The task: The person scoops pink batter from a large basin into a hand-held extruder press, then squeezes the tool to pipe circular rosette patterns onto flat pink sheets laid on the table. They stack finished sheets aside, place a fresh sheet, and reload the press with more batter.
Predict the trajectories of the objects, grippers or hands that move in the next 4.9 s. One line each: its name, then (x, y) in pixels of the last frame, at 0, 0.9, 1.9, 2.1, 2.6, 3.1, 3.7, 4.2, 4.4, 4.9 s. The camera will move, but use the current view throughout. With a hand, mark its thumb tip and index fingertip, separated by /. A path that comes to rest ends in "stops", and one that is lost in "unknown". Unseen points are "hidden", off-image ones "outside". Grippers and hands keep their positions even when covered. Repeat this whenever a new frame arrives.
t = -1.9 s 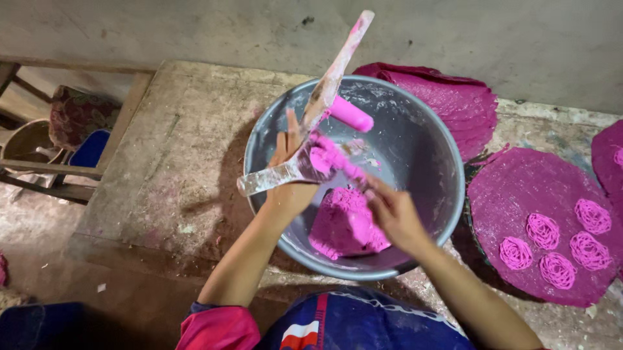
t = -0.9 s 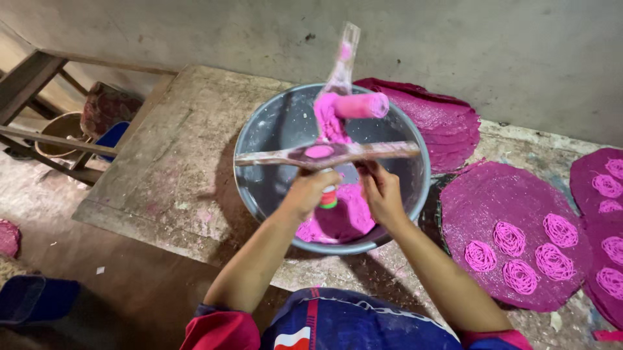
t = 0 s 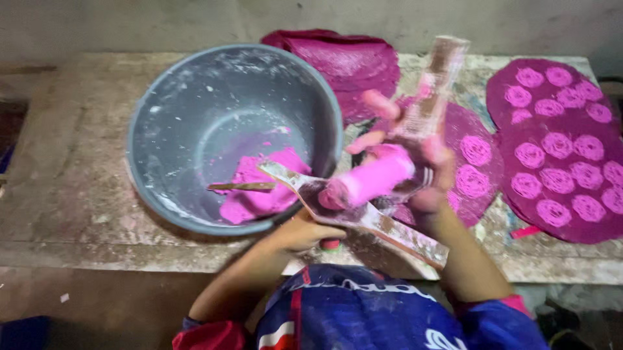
wooden hand-held extruder press: (370, 185) (513, 192) (479, 179) (463, 166) (448, 157) (450, 157) (467, 159) (530, 147) (533, 154) (471, 160)
left hand: (348, 230)/(354, 208) (400, 153)/(395, 126) (408, 126)/(434, 110) (392, 113)/(408, 109) (378, 109)/(392, 110) (391, 110)/(414, 117) (398, 142)/(408, 130) (420, 172)/(421, 165) (415, 168)/(414, 166) (410, 99)/(443, 94)
right hand: (429, 162)/(390, 106) (540, 254)/(499, 222) (519, 197)/(484, 217) (502, 182)/(478, 210) (483, 177)/(477, 205) (486, 174)/(477, 191) (516, 173)/(485, 197) (579, 173)/(525, 171) (582, 182)/(529, 180) (510, 174)/(484, 195)

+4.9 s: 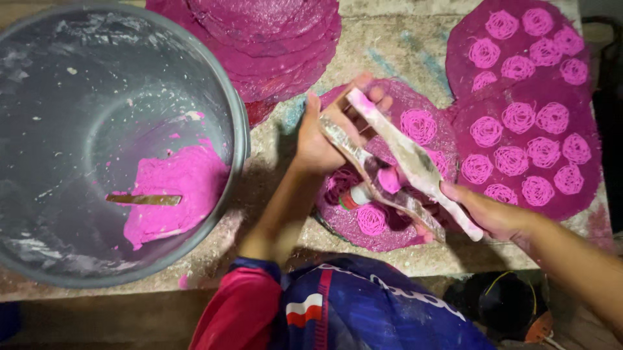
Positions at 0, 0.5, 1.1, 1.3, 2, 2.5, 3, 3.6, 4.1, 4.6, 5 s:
wooden hand-held extruder press: (401, 170) (409, 113) (420, 101) (419, 96) (378, 143) (362, 119) (366, 107) (379, 97) (366, 72) (358, 74) (372, 65)
left hand: (317, 100)/(362, 91) (329, 46)/(353, 52) (338, 43)/(361, 48) (348, 36)/(377, 42) (275, 84)/(315, 85) (270, 77)/(292, 90) (277, 67)/(300, 76) (325, 115)/(324, 100) (272, 19)/(300, 36) (273, 28)/(296, 45) (298, 29)/(324, 34)
right hand: (448, 180)/(423, 195) (446, 128)/(444, 156) (451, 118)/(457, 150) (453, 114)/(455, 144) (418, 145)/(413, 180) (392, 132)/(403, 147) (401, 121)/(412, 141) (410, 118)/(411, 126) (398, 88)/(401, 97) (390, 86)/(395, 89) (406, 78)/(420, 90)

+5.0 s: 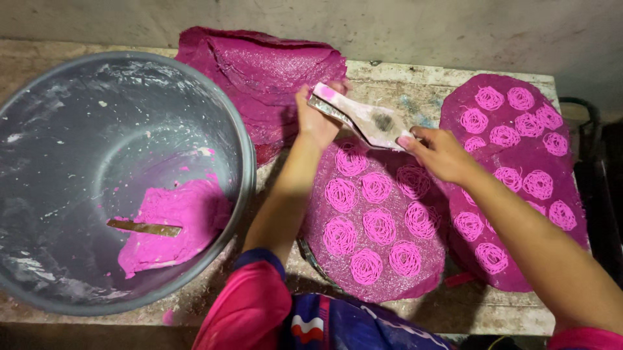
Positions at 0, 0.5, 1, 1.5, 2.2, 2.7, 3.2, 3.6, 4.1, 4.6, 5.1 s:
wooden hand-held extruder press: (373, 124) (408, 112) (502, 201) (580, 286) (590, 317) (577, 304) (565, 302) (552, 301) (541, 300) (303, 345) outside
round pink sheet: (267, 80) (267, 80) (267, 80) (296, 84) (294, 98) (392, 145) (381, 212) (447, 182) (377, 217) (378, 209) (378, 209)
left hand: (310, 88)/(332, 95) (310, 129)/(317, 108) (295, 118)/(295, 116) (334, 85)/(312, 78) (321, 61)/(314, 53) (401, 182)/(426, 167) (406, 259)/(429, 243) (383, 148)/(395, 132) (326, 171)/(323, 154) outside/(350, 325) outside/(125, 309)
right hand: (402, 139)/(415, 150) (427, 140)/(425, 152) (507, 246)/(478, 242) (572, 333)/(531, 305) outside/(534, 334) outside/(529, 320) (560, 347)/(520, 316) (551, 346)/(511, 314) (536, 340)/(498, 317) outside/(382, 342) outside

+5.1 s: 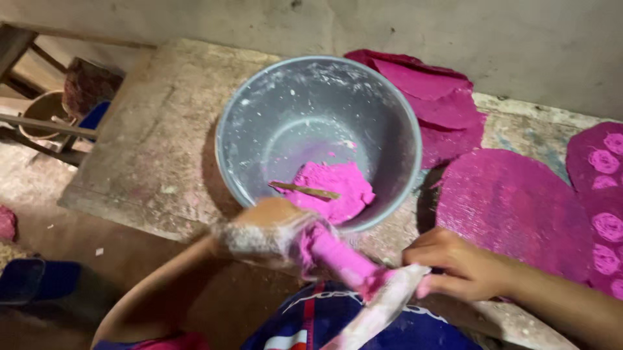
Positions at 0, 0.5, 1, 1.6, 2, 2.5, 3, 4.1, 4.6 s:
wooden hand-held extruder press: (331, 258) (314, 166) (278, 143) (260, 142) (246, 140) (247, 143) (281, 164) (288, 150) (285, 142)
flat wooden spatula: (304, 191) (304, 191) (304, 191) (304, 191) (320, 179) (318, 206) (324, 166) (300, 157) (296, 153)
left hand: (300, 257)/(320, 236) (302, 202)/(310, 197) (293, 168)/(284, 146) (271, 151)/(258, 125) (261, 147)/(243, 120) (261, 148)/(244, 123) (284, 178)/(279, 136) (295, 173)/(295, 148) (288, 166)/(287, 133)
right hand: (417, 292)/(424, 275) (369, 160)/(363, 133) (320, 157)/(327, 143) (315, 170)/(299, 153) (330, 181)/(326, 173) (333, 216)/(329, 213) (341, 173)/(338, 168) (328, 164)/(320, 156) (309, 166)/(306, 157)

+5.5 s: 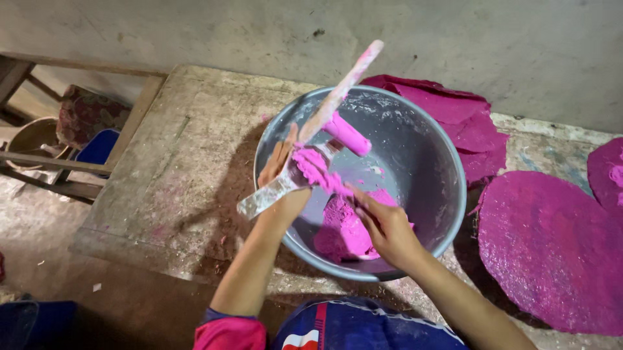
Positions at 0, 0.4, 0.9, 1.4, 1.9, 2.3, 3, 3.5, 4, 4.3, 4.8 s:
wooden hand-held extruder press: (311, 154) (318, 145) (416, 199) (600, 301) outside outside (583, 255) (583, 250) (588, 244) (588, 256) (560, 217)
flat wooden spatula: (336, 185) (345, 177) (341, 201) (338, 223) stops
left hand: (313, 163)/(306, 139) (320, 162)/(293, 119) (381, 242)/(389, 225) (573, 298)/(573, 275) outside (569, 216)/(590, 205) (515, 181)/(533, 185) (508, 179)/(534, 185) (528, 241)/(512, 217) (520, 188)/(559, 175) (486, 156)/(504, 162)
right hand: (361, 211)/(353, 185) (370, 203)/(361, 184) (491, 195)/(447, 145) outside outside outside (620, 285)/(606, 314) outside/(614, 302) outside/(606, 278) outside/(592, 295) (602, 232)/(587, 262)

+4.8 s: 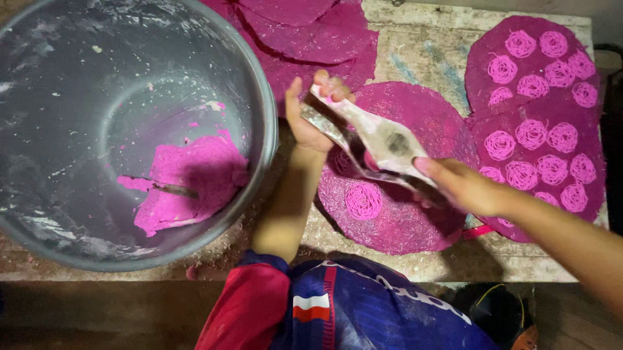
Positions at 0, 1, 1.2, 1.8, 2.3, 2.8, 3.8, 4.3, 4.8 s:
wooden hand-held extruder press: (382, 148) (392, 122) (407, 117) (396, 96) (392, 92) (406, 82) (433, 83) (441, 82) (450, 74)
left hand: (296, 78)/(317, 85) (333, 106)/(356, 126) (340, 134)/(339, 114) (304, 24)/(332, 40) (306, 21)/(333, 37) (346, 37)/(382, 55) (360, 3)/(379, 29) (365, 8)/(382, 31) (397, 44)/(403, 66)
right hand: (422, 159)/(416, 190) (429, 139)/(418, 151) (442, 138)/(430, 155) (432, 111)/(428, 138) (426, 104)/(424, 133) (440, 96)/(443, 122) (469, 100)/(462, 125) (474, 96)/(465, 118) (483, 95)/(476, 104)

